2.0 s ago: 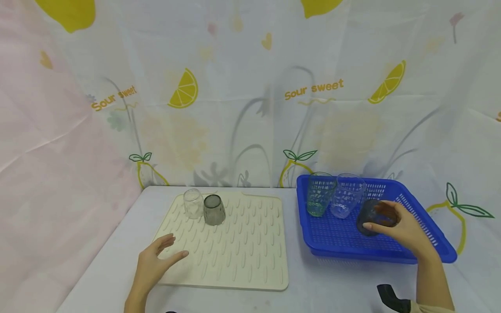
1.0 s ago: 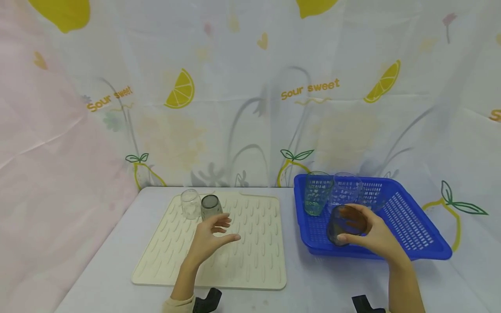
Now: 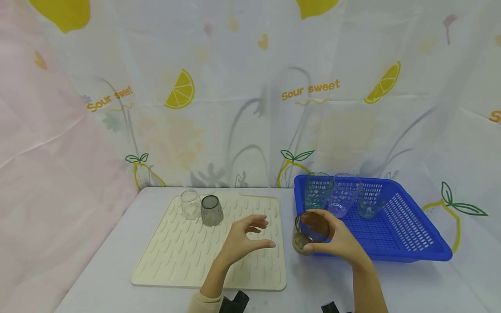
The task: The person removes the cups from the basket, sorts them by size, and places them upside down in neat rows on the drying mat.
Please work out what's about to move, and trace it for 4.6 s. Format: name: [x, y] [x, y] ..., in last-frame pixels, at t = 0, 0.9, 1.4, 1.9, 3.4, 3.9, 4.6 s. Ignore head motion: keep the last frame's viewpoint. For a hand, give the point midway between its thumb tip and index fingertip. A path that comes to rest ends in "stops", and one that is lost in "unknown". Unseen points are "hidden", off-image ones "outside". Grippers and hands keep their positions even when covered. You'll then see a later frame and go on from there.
amber glass cup: [309, 232] [289, 232] [285, 231] [281, 233] [278, 229] [279, 231] [275, 229]
left hand: [266, 231] [277, 233] [278, 231] [279, 229] [262, 227] [267, 237] [273, 240]
right hand: [302, 229] [282, 231] [277, 229] [278, 223] [282, 233] [286, 225] [271, 222]

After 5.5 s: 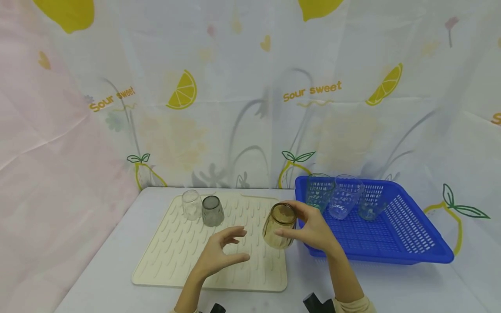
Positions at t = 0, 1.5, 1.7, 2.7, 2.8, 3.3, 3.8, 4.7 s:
amber glass cup: [279, 225] [273, 219] [271, 218] [247, 205] [246, 205] [241, 208] [235, 210] [234, 210]
left hand: [242, 242] [141, 280] stops
right hand: [275, 218] [268, 212] [266, 211] [241, 198] [239, 197] [234, 201] [227, 203] [231, 211]

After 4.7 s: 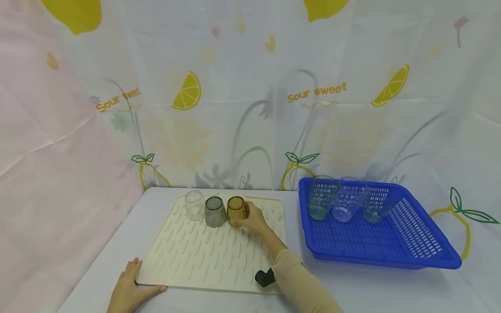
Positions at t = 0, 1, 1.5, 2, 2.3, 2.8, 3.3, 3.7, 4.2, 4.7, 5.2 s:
right hand: [234, 212] [250, 206] [270, 204] [297, 204] [317, 203] [338, 201] [352, 198] [369, 193] [384, 190] [383, 185] [388, 181]

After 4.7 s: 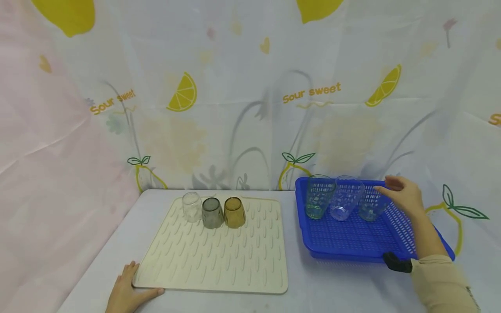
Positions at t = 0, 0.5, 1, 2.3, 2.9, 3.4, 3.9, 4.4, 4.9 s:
small pale green glass cup: [372, 207] [372, 207] [372, 207] [370, 206] [376, 190] [378, 185] [371, 186] [356, 196] [331, 211]
left hand: [144, 278] [144, 278] [144, 279] [144, 279] [143, 278] [143, 264] [159, 248] [181, 241] [215, 235]
right hand: [377, 183] [383, 180] [376, 189] [368, 202] [378, 184] [382, 179] [377, 180] [359, 190] [331, 206]

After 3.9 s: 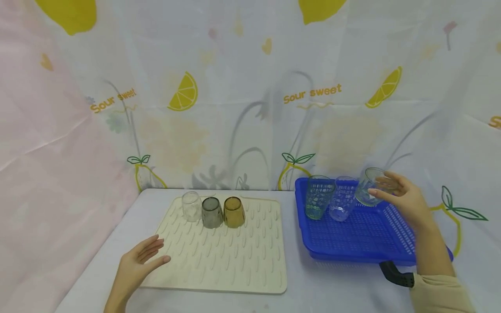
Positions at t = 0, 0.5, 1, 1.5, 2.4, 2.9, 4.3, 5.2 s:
small pale green glass cup: [371, 187] [356, 196] [332, 211] [303, 225] [281, 230] stops
left hand: [158, 248] [181, 240] [215, 235] [247, 230] [272, 230] [276, 229] [265, 234] [277, 244]
right hand: [377, 181] [358, 191] [331, 206] [300, 221] [279, 228] [274, 226] [287, 228] [274, 226]

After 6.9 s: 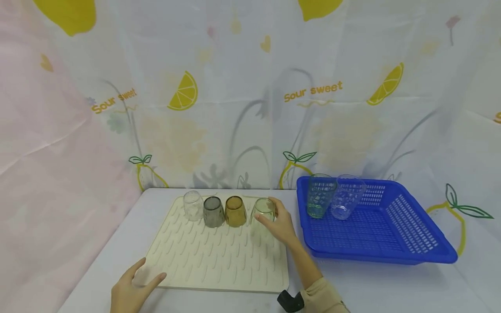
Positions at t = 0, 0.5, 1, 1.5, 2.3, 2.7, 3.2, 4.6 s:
left hand: [148, 269] [140, 284] [143, 284] unknown
right hand: [259, 207] [257, 202] [253, 203] [253, 208] [257, 214] stops

